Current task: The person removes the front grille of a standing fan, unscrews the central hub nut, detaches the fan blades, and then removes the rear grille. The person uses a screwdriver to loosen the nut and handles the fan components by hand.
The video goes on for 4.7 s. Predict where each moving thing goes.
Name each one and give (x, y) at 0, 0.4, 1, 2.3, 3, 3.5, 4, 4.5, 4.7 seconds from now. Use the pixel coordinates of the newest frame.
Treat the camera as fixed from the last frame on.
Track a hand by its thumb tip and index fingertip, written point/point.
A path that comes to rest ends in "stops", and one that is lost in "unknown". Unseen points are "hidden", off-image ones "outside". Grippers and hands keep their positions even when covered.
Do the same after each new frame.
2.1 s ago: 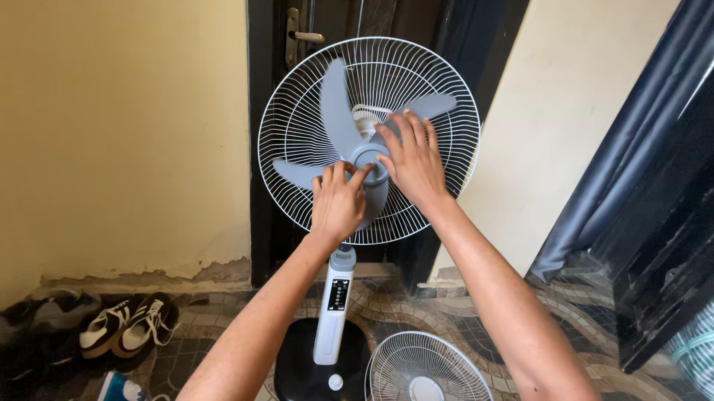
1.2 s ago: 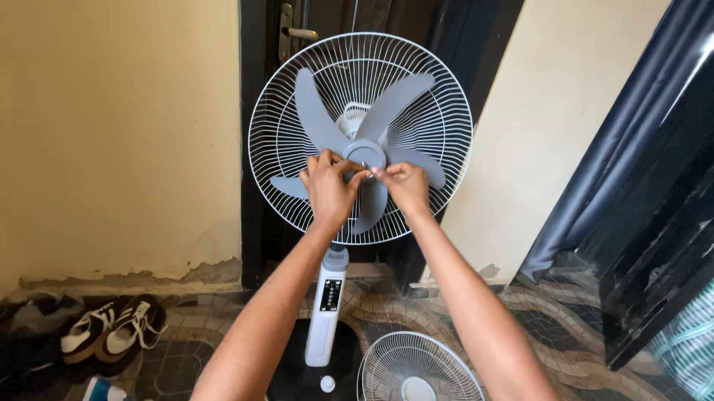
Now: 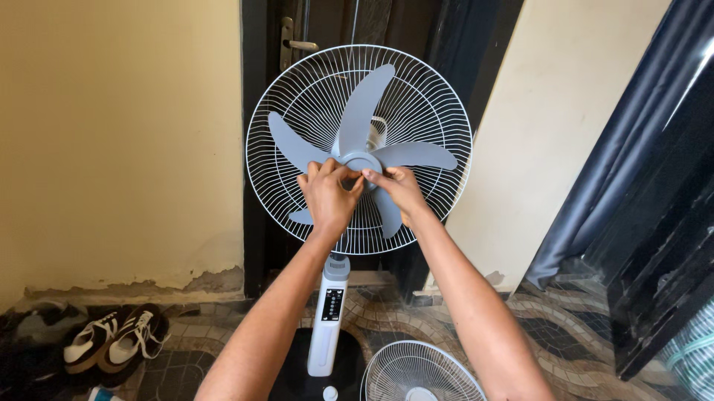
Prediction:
left hand: (363, 182)/(355, 178) (363, 182)/(356, 178) (362, 184)/(357, 179) (356, 180)/(336, 185) (356, 177)/(334, 175) (350, 194)/(338, 153) (345, 205)/(340, 178) (345, 209)/(349, 181) (346, 210)/(351, 179)
right hand: (366, 172)/(363, 172) (368, 175)/(365, 177) (371, 177)/(364, 178) (368, 180)/(378, 169) (367, 176)/(370, 169) (360, 192)/(369, 181) (342, 169)/(327, 149) (365, 170)/(383, 157) (366, 179)/(384, 178)

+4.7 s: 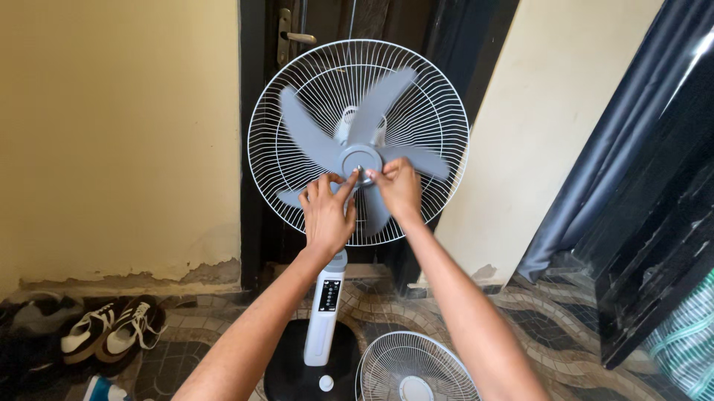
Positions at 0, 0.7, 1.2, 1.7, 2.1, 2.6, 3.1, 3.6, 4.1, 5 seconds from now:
grey five-blade fan propeller: (360, 164) (358, 166) (363, 162) (363, 165) (370, 179) (366, 265) (387, 310) (373, 328) (384, 333) (399, 334)
left hand: (350, 203)/(355, 171) (352, 210)/(354, 189) (348, 203)/(346, 183) (352, 206)/(361, 170) (351, 212)/(350, 183) (327, 291)/(327, 280) (326, 351)/(329, 323) (279, 299)/(283, 313) (303, 315)/(310, 301) (306, 319)/(318, 300)
right hand: (369, 172)/(386, 172) (348, 161)/(341, 140) (367, 164)/(382, 149) (364, 177)/(361, 171) (369, 190)/(368, 184) (365, 275)/(370, 262) (398, 320)/(403, 303) (395, 341)/(390, 333) (400, 342)/(406, 348) (419, 335)/(424, 343)

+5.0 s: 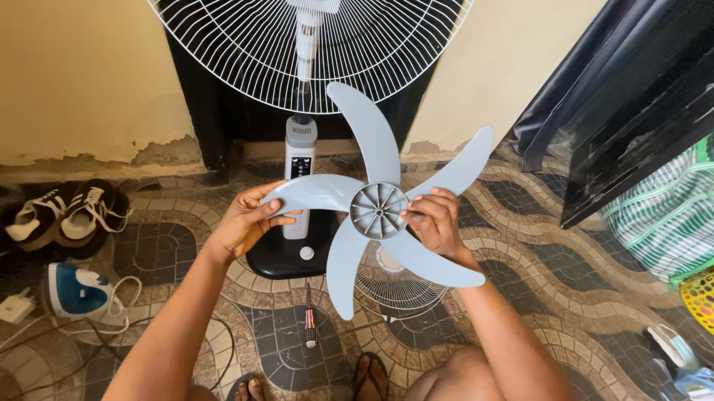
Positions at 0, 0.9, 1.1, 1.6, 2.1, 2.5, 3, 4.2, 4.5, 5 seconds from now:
grey five-blade fan propeller: (379, 211) (391, 182) (393, 181) (419, 207) (414, 233) (400, 260) (398, 263) (374, 241) stops
left hand: (278, 200)/(290, 181) (297, 203)/(315, 192) (318, 226)/(326, 215) (311, 232)/(312, 225) (316, 252)/(317, 245) (314, 255)/(314, 247) (314, 254)/(315, 246) (216, 67)/(194, 44) (240, 74)/(215, 43) (227, 67)/(183, 39)
right hand: (401, 210)/(406, 217) (403, 201)/(407, 189) (405, 200)/(407, 190) (434, 218)/(434, 208) (420, 249)/(424, 244) (411, 273)/(412, 267) (411, 252)/(418, 246) (332, 32)/(346, 12) outside outside

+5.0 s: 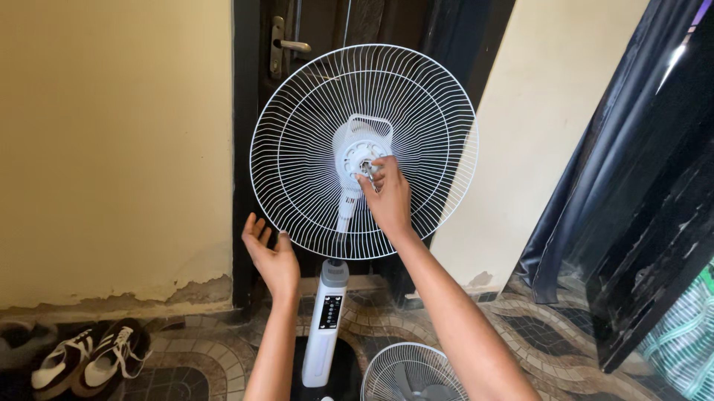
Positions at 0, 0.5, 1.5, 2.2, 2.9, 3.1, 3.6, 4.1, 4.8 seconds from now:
left hand: (284, 233)/(254, 215) (289, 228)/(260, 203) (289, 221)/(268, 198) (285, 220)/(266, 197) (283, 219)/(266, 196) (283, 219)/(266, 196) (282, 218)/(267, 196) (281, 216)/(263, 191) (278, 217)/(260, 192)
right hand: (361, 177)/(374, 167) (359, 184)/(372, 172) (359, 170)/(373, 166) (364, 168)/(368, 166) (361, 173)/(366, 164) (359, 166)/(368, 164) (361, 166)/(369, 162) (360, 169)/(369, 166) (355, 175)/(354, 168)

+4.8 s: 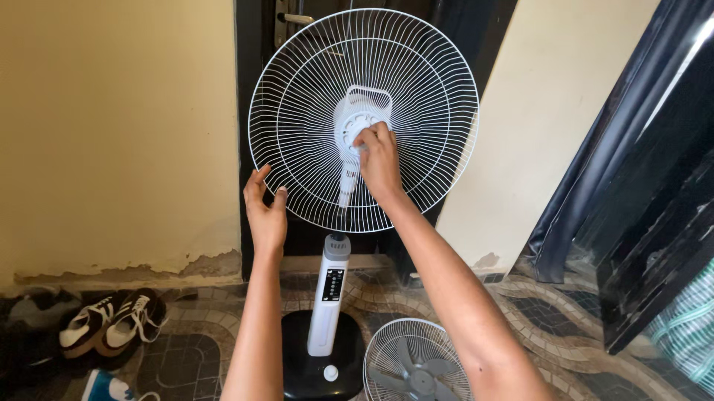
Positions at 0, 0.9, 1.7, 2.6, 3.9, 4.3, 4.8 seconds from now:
metal fan motor shaft: (364, 141) (380, 143) (374, 140) (374, 144) stops
left hand: (284, 191)/(266, 167) (284, 194)/(265, 162) (289, 201)/(269, 171) (279, 191)/(252, 155) (285, 188)/(262, 157) stops
right hand: (361, 151)/(359, 143) (375, 174)/(389, 147) (374, 147)/(371, 139) (365, 143)/(377, 140) (365, 143)/(374, 141) (369, 149)/(375, 140) (364, 144)/(371, 138)

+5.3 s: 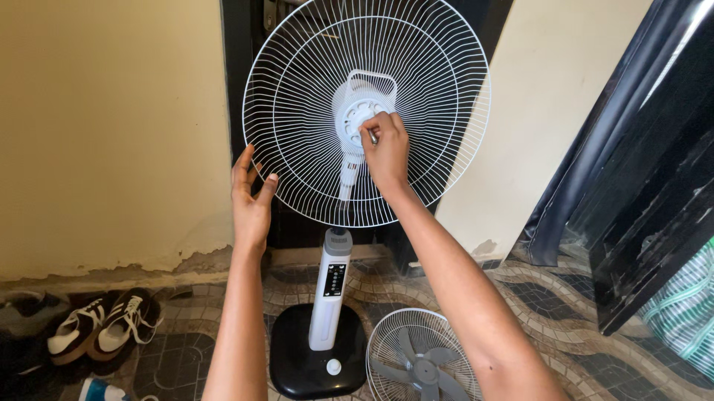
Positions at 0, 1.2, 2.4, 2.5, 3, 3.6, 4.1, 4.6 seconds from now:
right hand: (363, 132)/(366, 127) (352, 133)/(379, 114) (362, 145)/(361, 114) (362, 145)/(362, 114) (360, 124)/(368, 125) (364, 130)/(375, 126) (357, 134)/(369, 117) (357, 135)/(359, 112)

